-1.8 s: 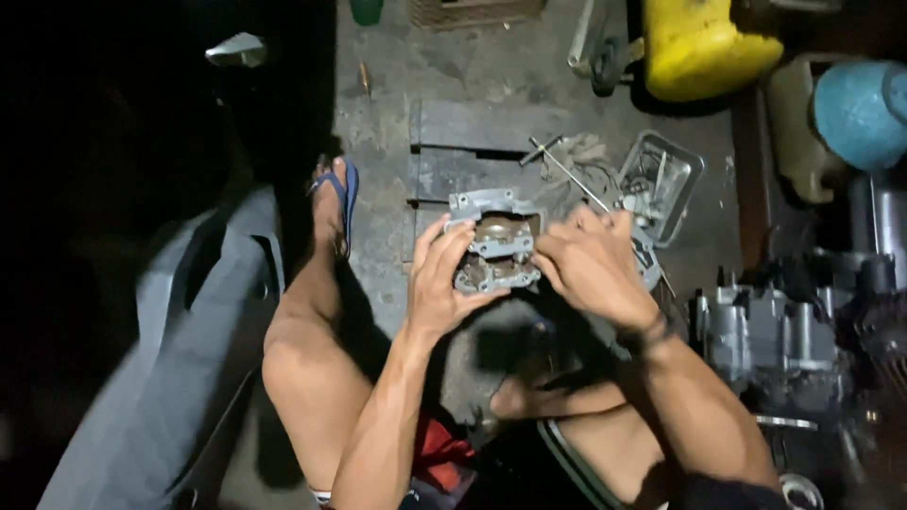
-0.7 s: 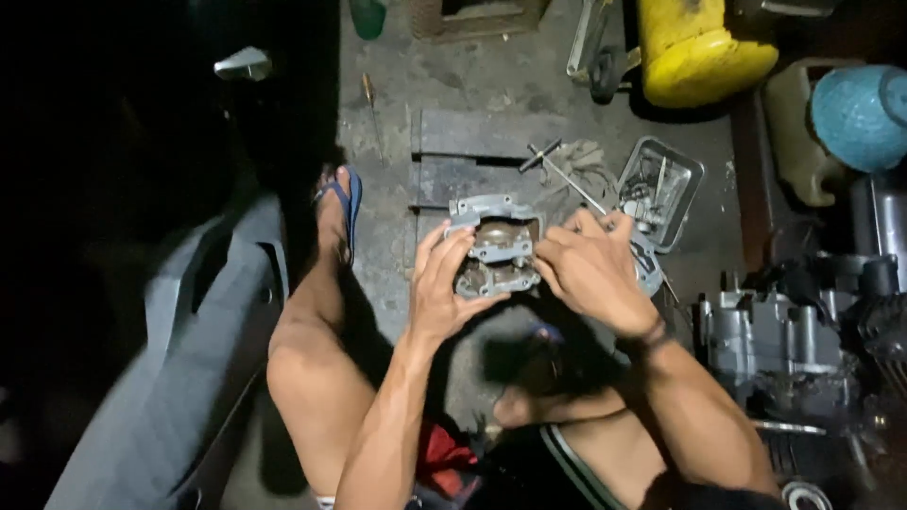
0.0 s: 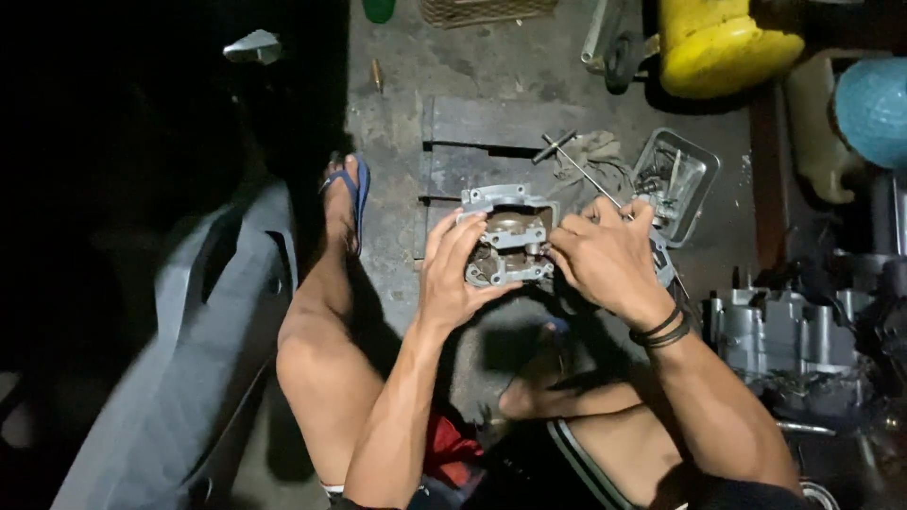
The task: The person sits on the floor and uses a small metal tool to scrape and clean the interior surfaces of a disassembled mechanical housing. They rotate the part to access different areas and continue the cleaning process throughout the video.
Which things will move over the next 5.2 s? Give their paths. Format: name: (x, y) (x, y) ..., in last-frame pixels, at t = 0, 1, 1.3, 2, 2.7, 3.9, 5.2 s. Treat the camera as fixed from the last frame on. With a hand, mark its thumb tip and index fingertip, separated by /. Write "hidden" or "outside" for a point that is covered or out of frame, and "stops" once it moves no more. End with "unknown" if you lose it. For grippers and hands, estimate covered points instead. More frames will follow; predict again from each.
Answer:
gray metal cylinder head housing: (506, 238) (509, 239) (504, 241) (511, 238) (513, 237) (510, 241) (496, 254)
small metal scraping tool: (548, 248) (553, 257) (548, 256) (547, 251) (548, 247) (546, 255) (633, 250)
left hand: (526, 292)/(488, 233) (526, 284)/(488, 223) (519, 286)/(484, 227) (523, 282)/(487, 225) (525, 292)/(491, 231) (523, 285)/(485, 227) (505, 295)/(456, 264)
right hand: (558, 259)/(567, 256) (555, 256)/(563, 256) (549, 259)/(560, 261) (552, 253)/(564, 252) (557, 256)/(569, 260) (552, 255)/(560, 257) (615, 244)/(619, 238)

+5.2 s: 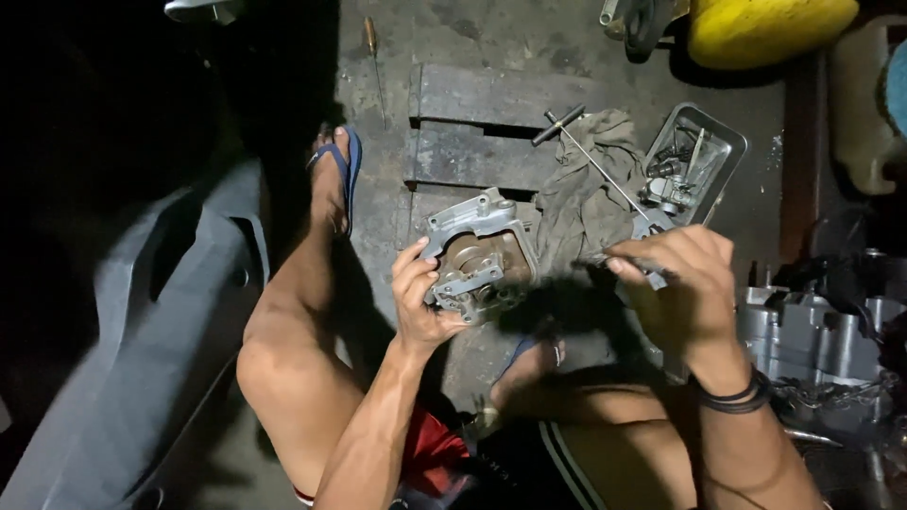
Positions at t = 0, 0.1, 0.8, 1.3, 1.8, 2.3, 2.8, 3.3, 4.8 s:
small metal scraping tool: (632, 266) (619, 271) (614, 284) (599, 280) (617, 272) (639, 261) (659, 261) (668, 260) (626, 248)
left hand: (490, 302)/(435, 269) (486, 318)/(438, 275) (501, 309)/(442, 261) (501, 302)/(441, 260) (503, 307)/(443, 267) (513, 295)/(459, 247) (515, 294)/(462, 247) (519, 292)/(460, 246) (524, 293)/(459, 237)
right hand: (612, 258)/(617, 251) (591, 268)/(594, 254) (602, 263)/(598, 255) (593, 263)/(593, 250) (600, 265)/(597, 256) (619, 247)/(614, 239) (629, 256)/(642, 233) (631, 258)/(636, 241) (621, 255)/(628, 241)

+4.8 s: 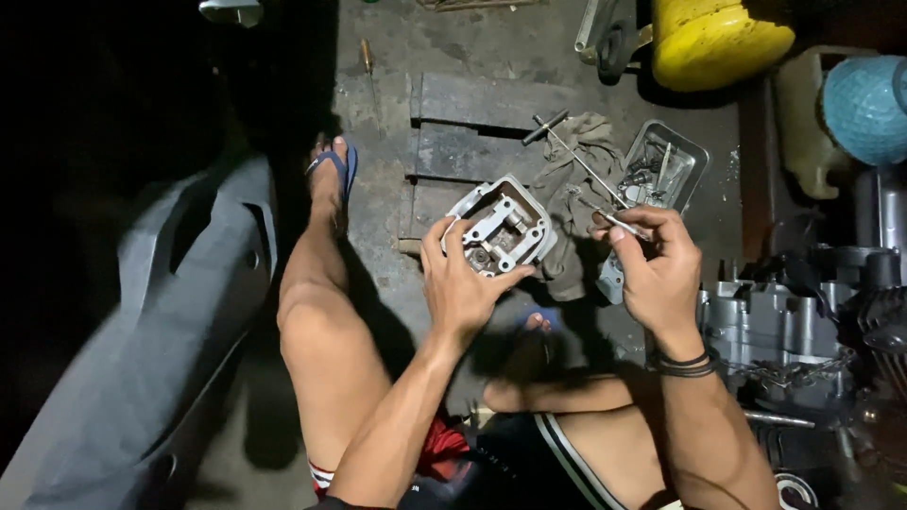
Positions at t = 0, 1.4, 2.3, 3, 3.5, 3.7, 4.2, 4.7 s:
gray metal cylinder head housing: (500, 229) (509, 238) (524, 213) (563, 253) (567, 301) (558, 288) (553, 294) (544, 287)
small metal scraping tool: (621, 224) (591, 198) (632, 177) (764, 162) (797, 181) (771, 178) (698, 198) (689, 193)
left hand: (530, 270)/(468, 222) (515, 261)/(485, 231) (481, 235)/(515, 240) (486, 252)/(519, 262) (555, 312)/(541, 299) (549, 315)/(529, 294) (533, 309)/(523, 297) (517, 303)/(512, 288)
right hand: (617, 230)/(622, 217) (600, 210)/(599, 188) (653, 191)/(650, 170) (771, 193)/(780, 164) (804, 197)/(810, 170) (788, 198)/(791, 173) (715, 209)/(720, 193) (716, 205)/(704, 194)

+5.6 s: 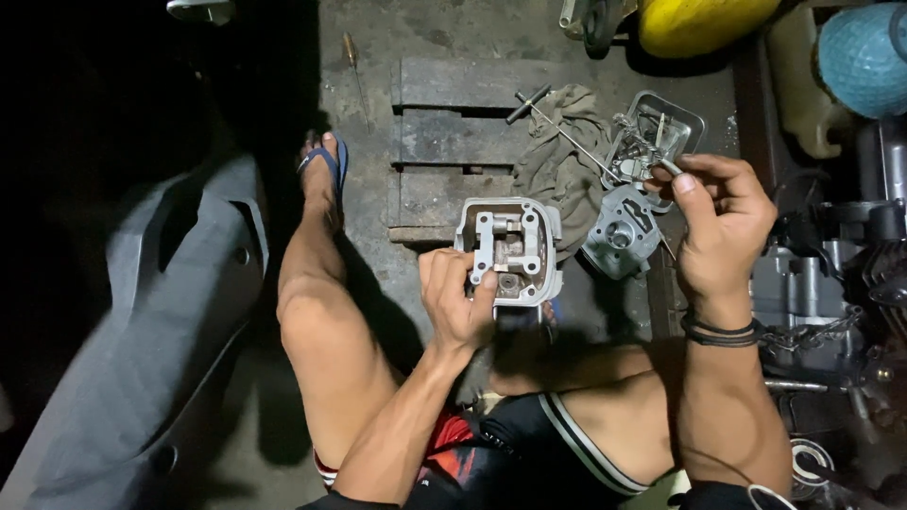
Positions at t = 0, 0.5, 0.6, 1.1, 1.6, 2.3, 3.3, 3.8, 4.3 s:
gray metal cylinder head housing: (509, 252) (502, 247) (502, 244) (477, 227) (464, 222) (490, 242) (528, 238) (515, 239) (515, 237)
small metal scraping tool: (670, 167) (653, 181) (654, 182) (657, 181) (651, 190) (629, 189) (586, 178) (582, 206) (603, 193)
left hand: (494, 277)/(483, 260) (473, 265)/(473, 260) (465, 262)/(467, 259) (472, 256)/(456, 244) (454, 250)/(442, 232) (483, 271)/(464, 256) (509, 282)/(491, 241) (527, 287)/(473, 234) (527, 301)/(470, 238)
right hand: (684, 182)/(687, 163) (659, 194)/(672, 181) (660, 194)/(673, 181) (660, 199)/(677, 176) (652, 203)/(663, 187) (641, 201)/(647, 186) (601, 192)/(598, 182) (596, 216)/(593, 204) (621, 201)/(617, 191)

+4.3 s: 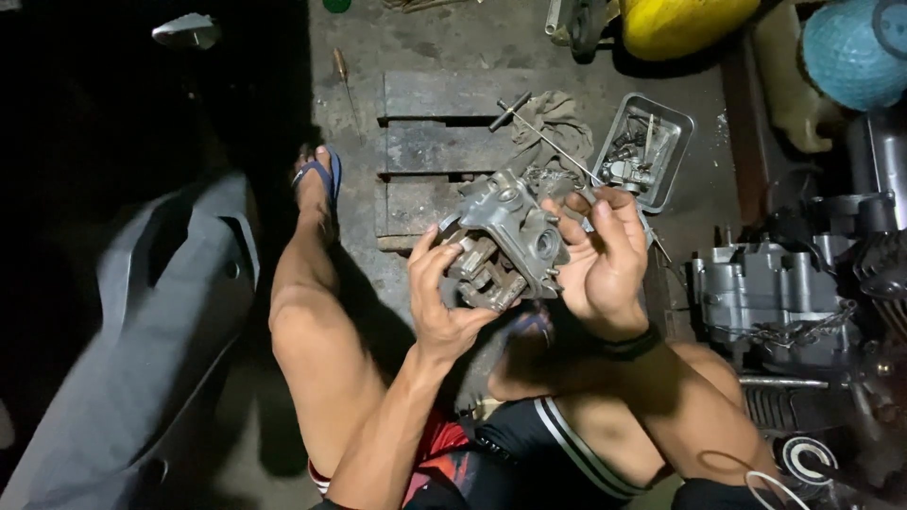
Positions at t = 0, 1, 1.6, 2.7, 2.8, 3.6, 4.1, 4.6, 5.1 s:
gray metal cylinder head housing: (503, 244) (468, 208) (475, 200) (486, 196) (488, 195) (488, 195) (489, 192) (492, 186) (490, 181)
small metal scraping tool: (590, 197) (532, 241) (509, 222) (517, 219) (529, 223) (523, 217) (532, 224) (518, 209) (523, 207)
left hand: (517, 306)/(458, 246) (485, 261)/(466, 208) (461, 264)/(469, 201) (476, 252)/(497, 197) (474, 253)/(496, 199) (475, 251)/(494, 198) (475, 246)/(494, 190) stops
right hand: (607, 205)/(603, 194) (546, 249)/(542, 240) (516, 234)/(536, 229) (515, 225)/(537, 221) (521, 227)/(532, 220) stops

